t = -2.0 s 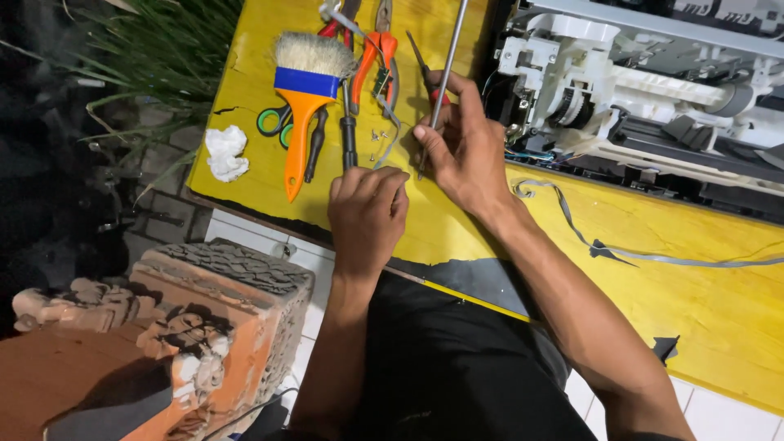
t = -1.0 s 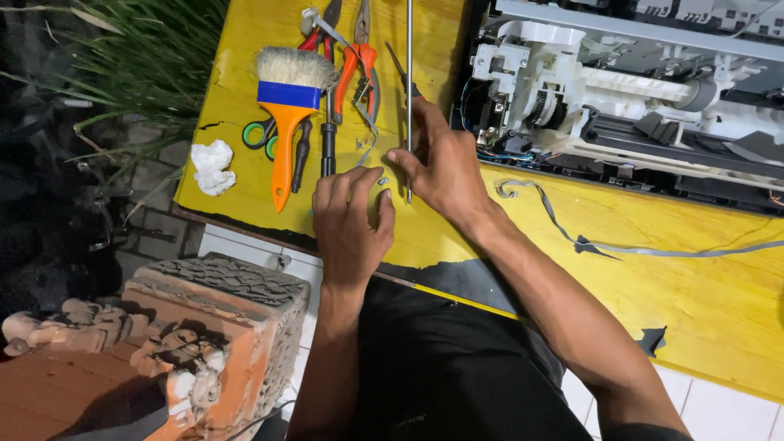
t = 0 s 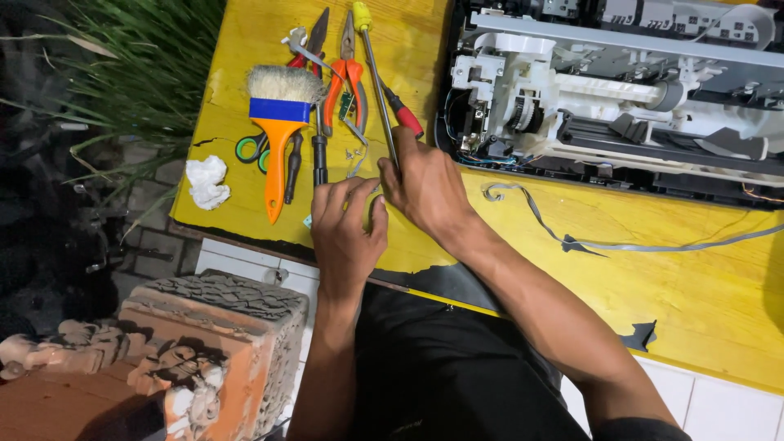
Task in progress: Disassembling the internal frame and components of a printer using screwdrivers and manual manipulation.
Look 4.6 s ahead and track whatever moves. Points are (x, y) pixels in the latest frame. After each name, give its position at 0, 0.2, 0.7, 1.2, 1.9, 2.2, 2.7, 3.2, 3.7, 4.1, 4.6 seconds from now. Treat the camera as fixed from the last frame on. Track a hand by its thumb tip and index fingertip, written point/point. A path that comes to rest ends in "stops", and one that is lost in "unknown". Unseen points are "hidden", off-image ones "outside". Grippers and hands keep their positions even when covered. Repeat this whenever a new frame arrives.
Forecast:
long yellow-handled screwdriver: (379, 93) (376, 67) stops
left hand: (380, 197)/(380, 179) (375, 190)/(377, 172) (436, 76)/(436, 53) (456, 71)/(459, 47) (462, 87)/(455, 42) (462, 90)/(463, 52) (460, 88)/(457, 52) (453, 79)/(464, 57) (435, 74)/(461, 52) (455, 80)/(465, 53) (461, 81)/(471, 38)
right hand: (383, 167)/(394, 140) (390, 164)/(398, 142) (404, 178)/(418, 183) (398, 175)/(408, 172) (402, 179)/(411, 182) (401, 179)/(412, 187) (394, 170)/(410, 181) (406, 182)/(415, 188) (400, 173)/(412, 181) (403, 179)/(413, 184) (409, 182)/(416, 186)

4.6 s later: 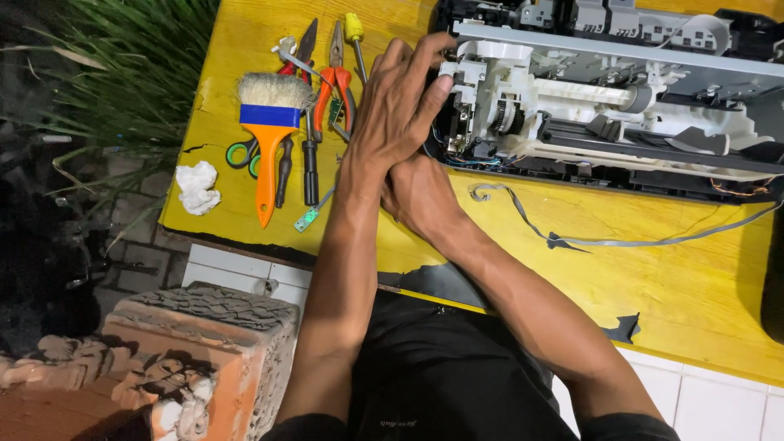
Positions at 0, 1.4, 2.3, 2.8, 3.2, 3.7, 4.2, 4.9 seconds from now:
red-handled screwdriver: hidden (399, 96) outside outside stops
left hand: (446, 82)/(454, 44) (407, 105)/(403, 80) (466, 20)/outside (456, 33)/outside (458, 33)/outside (458, 32)/outside (458, 26)/outside (451, 31)/(452, 5)
right hand: (398, 184)/(406, 188) (390, 134)/(390, 112) outside/(483, 4) outside outside outside outside/(476, 7) outside/(471, 23)

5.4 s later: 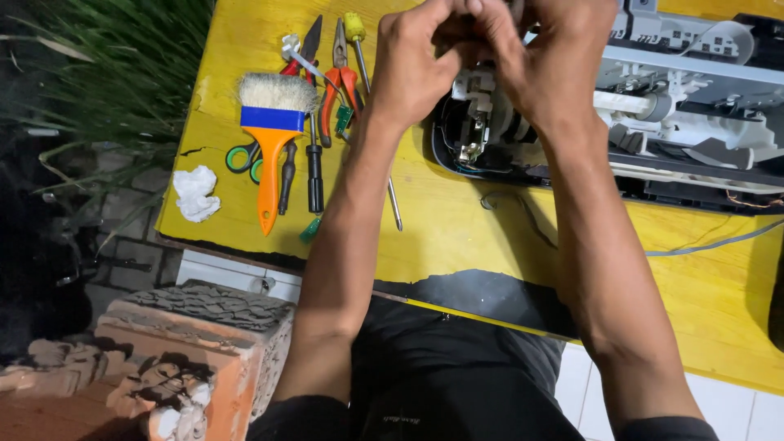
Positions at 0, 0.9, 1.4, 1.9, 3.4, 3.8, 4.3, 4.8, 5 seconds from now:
red-handled screwdriver: (480, 6) (458, 11) outside (489, 15) (483, 17) (484, 18) (483, 17) (471, 8) outside
left hand: (475, 43)/(484, 12) (471, 33)/outside (485, 39)/outside (482, 49)/(484, 13) (470, 42)/(477, 12) (471, 43)/(477, 12) (469, 44)/(474, 10) (475, 39)/(479, 14) (469, 34)/(476, 7)
right hand: outside/(508, 24) (456, 10)/(472, 4) outside outside outside/(517, 3) outside/(514, 1) outside/(516, 2) outside/(486, 2) outside/(488, 11)

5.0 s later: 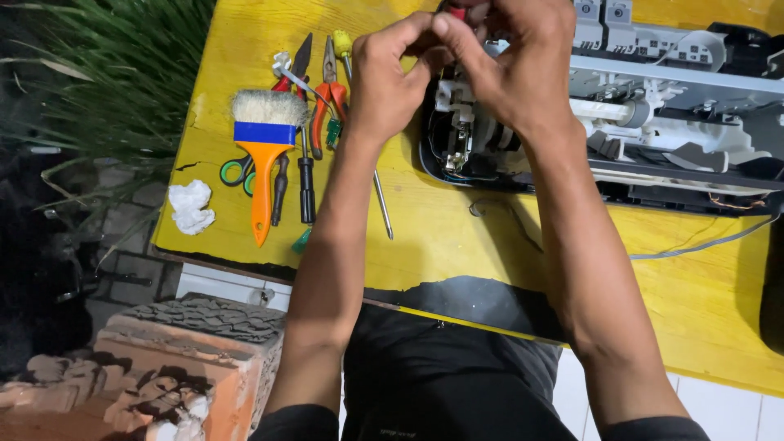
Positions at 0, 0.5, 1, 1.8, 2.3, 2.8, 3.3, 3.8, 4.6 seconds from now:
red-handled screwdriver: (453, 15) (473, 12) (458, 20) (464, 14) (461, 27) (457, 14) (462, 20) (456, 29) (464, 14)
left hand: (448, 48)/(453, 23) (467, 50)/(462, 28) (457, 62)/(467, 32) (446, 59)/(448, 38) (468, 60)/(471, 28) (444, 62)/(447, 39) (460, 63)/(449, 41) (460, 56)/(466, 27) (459, 59)/(457, 34)
right hand: (436, 12)/(462, 27) (450, 9)/(477, 19) (433, 19)/(457, 19) (438, 12)/(461, 6) (447, 9)/(451, 15) (424, 21)/(458, 4) (460, 13)/(464, 10) (461, 13)/(457, 5) (445, 6)/(466, 17)

